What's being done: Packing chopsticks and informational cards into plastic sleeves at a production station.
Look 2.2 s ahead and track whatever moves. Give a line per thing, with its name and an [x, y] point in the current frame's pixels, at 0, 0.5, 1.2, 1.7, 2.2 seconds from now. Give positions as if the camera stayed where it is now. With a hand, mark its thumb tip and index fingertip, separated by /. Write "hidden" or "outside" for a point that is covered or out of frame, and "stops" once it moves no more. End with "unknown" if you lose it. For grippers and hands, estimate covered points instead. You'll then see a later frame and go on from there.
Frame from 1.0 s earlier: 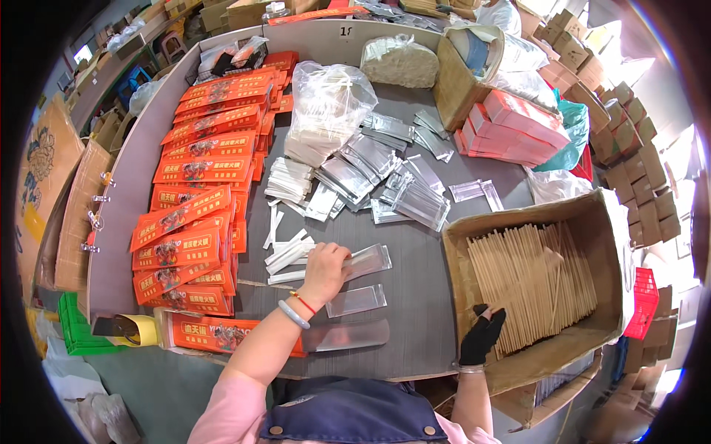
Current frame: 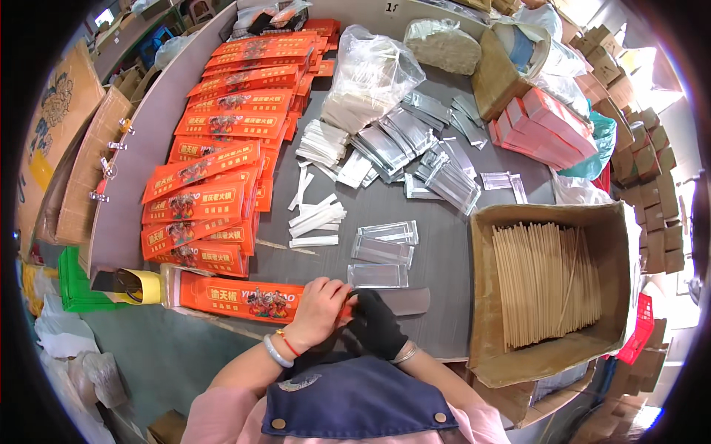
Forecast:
orange printed sleeve: [261, 301] [202, 202] [195, 193] stops
flat metal guide blade: [394, 302] [388, 287] [365, 310] stops
left hand: [343, 322]/[353, 286] [280, 248]/[278, 234] [321, 302]/[304, 266] [314, 239]/[313, 237] [367, 254]/[367, 244]
right hand: [357, 321]/[362, 299] [402, 315]/[420, 284] [342, 327]/[351, 292] [496, 318]/[504, 312] [495, 317]/[503, 315]

